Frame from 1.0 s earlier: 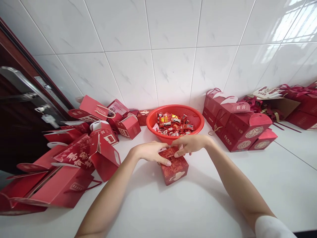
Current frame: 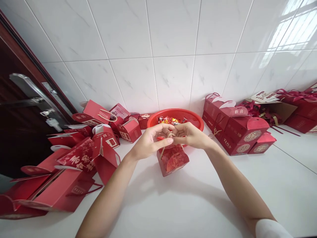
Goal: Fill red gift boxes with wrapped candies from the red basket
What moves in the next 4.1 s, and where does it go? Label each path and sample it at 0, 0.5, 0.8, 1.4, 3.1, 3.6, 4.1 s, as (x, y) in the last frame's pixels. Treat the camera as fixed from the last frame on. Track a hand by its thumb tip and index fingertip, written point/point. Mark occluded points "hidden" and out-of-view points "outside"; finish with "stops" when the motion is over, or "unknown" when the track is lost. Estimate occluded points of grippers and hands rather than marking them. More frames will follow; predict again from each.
red patterned gift box with gold handle: (173, 157) (182, 146) (176, 146) (180, 149) (276, 129) (274, 128) (273, 128)
left hand: (173, 140)/(175, 129) (177, 137)/(176, 124) (172, 132)/(171, 130) (174, 134)/(172, 134) (173, 137)/(171, 145) (173, 137)/(168, 146) (171, 137)/(172, 137)
right hand: (169, 141)/(174, 142) (166, 111)/(173, 113) (165, 108)/(172, 112) (167, 108)/(173, 113) (283, 100)/(286, 105) (270, 107)/(265, 104) (183, 171)/(177, 169)

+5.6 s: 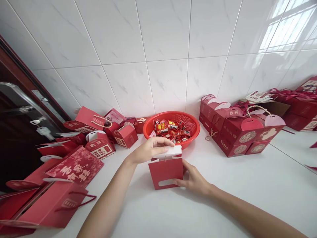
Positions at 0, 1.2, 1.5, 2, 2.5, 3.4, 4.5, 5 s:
handful of wrapped candies: hidden hidden hidden (177, 123) (172, 128) (178, 126) (177, 124) (181, 120)
left hand: (170, 151)/(174, 150) (169, 148)/(172, 142) (168, 145)/(170, 141) (168, 129)/(171, 119) (170, 125)/(170, 115) (172, 134)/(174, 121) (176, 131)/(175, 127) (171, 142)/(177, 139)
right hand: (173, 182)/(172, 165) (177, 146)/(173, 135) (176, 144)/(175, 138) (179, 126)/(177, 122) (171, 132)/(171, 131) (175, 125)/(179, 124) (178, 122)/(180, 121) (181, 117)/(185, 118)

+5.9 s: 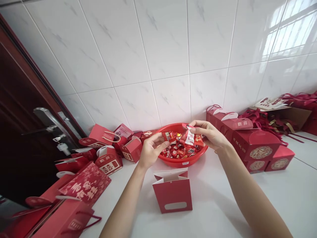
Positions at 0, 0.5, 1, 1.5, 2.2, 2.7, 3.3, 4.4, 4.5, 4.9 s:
red gift bag with oval window: (173, 193) (173, 193) (173, 193) (173, 193) (175, 192) (181, 176) stops
handful of wrapped candies: (191, 138) (176, 151) (173, 151) (173, 152) (193, 148) (190, 150) (181, 152) (185, 150) (182, 153) (189, 143)
left hand: (171, 142)/(169, 136) (175, 144)/(173, 140) (167, 140)/(168, 141) (165, 139)/(166, 138) (166, 181)/(171, 179) (172, 150)/(176, 157) (180, 165)/(181, 154) stops
right hand: (188, 130)/(189, 130) (174, 143)/(173, 145) (174, 143)/(175, 146) (172, 144)/(174, 145) (191, 141)/(192, 142) (191, 144)/(189, 149) (186, 146)/(184, 155) (188, 149)/(188, 155) (186, 150)/(185, 154) (178, 141)/(177, 143)

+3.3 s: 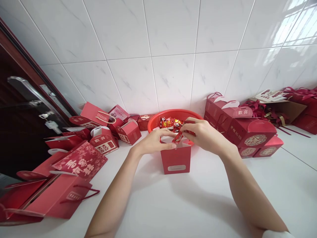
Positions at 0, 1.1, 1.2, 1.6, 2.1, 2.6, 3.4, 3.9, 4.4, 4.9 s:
handful of wrapped candies: (180, 136) (185, 133) (181, 136) (190, 126) (187, 125) (175, 137) hidden hidden hidden hidden
left hand: (178, 147)/(179, 138) (177, 148)/(177, 136) (177, 148)/(178, 137) (178, 148)/(179, 138) (177, 148)/(179, 137) (178, 148)/(180, 139) (171, 145)/(178, 132) (170, 144)/(170, 143) (171, 147)/(171, 146) (169, 145)/(172, 139)
right hand: (185, 130)/(182, 138) (188, 133)/(187, 138) (186, 133)/(184, 137) (178, 123)/(177, 126) (187, 118)/(181, 108) (172, 137)/(166, 133) (185, 138)/(178, 127) (182, 137)/(191, 144) (184, 142)/(189, 145) (186, 146)/(190, 145)

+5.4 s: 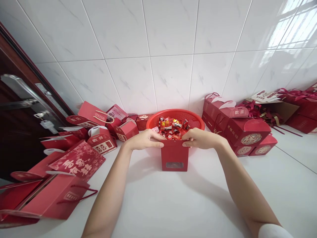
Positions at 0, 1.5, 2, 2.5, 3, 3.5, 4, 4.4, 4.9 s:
red gift bag with oval window: (175, 155) outside (281, 132) (285, 134) stops
red gift box with dark red cord and white interior: (60, 197) (60, 197) (60, 197) (60, 197) (60, 197) (76, 192) (87, 189) (176, 170) (187, 174)
left hand: (166, 147)/(170, 143) (172, 139)/(171, 138) (172, 139)/(171, 137) (170, 141)/(171, 140) (104, 149)/(94, 151) unknown
right hand: (184, 144)/(191, 146) outside (283, 128)/(284, 132) (239, 137)/(240, 136) (198, 170)/(193, 171) (197, 173)/(191, 176) (196, 172)/(190, 176) (198, 164)/(191, 152) (201, 161)/(196, 166)

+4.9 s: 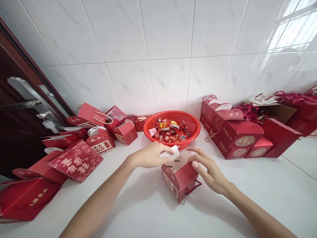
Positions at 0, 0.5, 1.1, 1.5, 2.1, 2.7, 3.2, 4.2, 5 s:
red gift box with dark red cord and white interior: (180, 175) (180, 179) (174, 171) (172, 167) (169, 169) stops
left hand: (171, 160)/(174, 163) (171, 184)/(174, 160) (160, 182)/(165, 155) (157, 159)/(159, 148) unknown
right hand: (192, 162)/(188, 167) (193, 169)/(203, 174) (189, 176)/(183, 150) (195, 157)/(188, 143) (175, 145)/(174, 134) (174, 144)/(174, 140) (176, 135)/(175, 131) (178, 126)/(178, 123) (180, 121)/(181, 121)

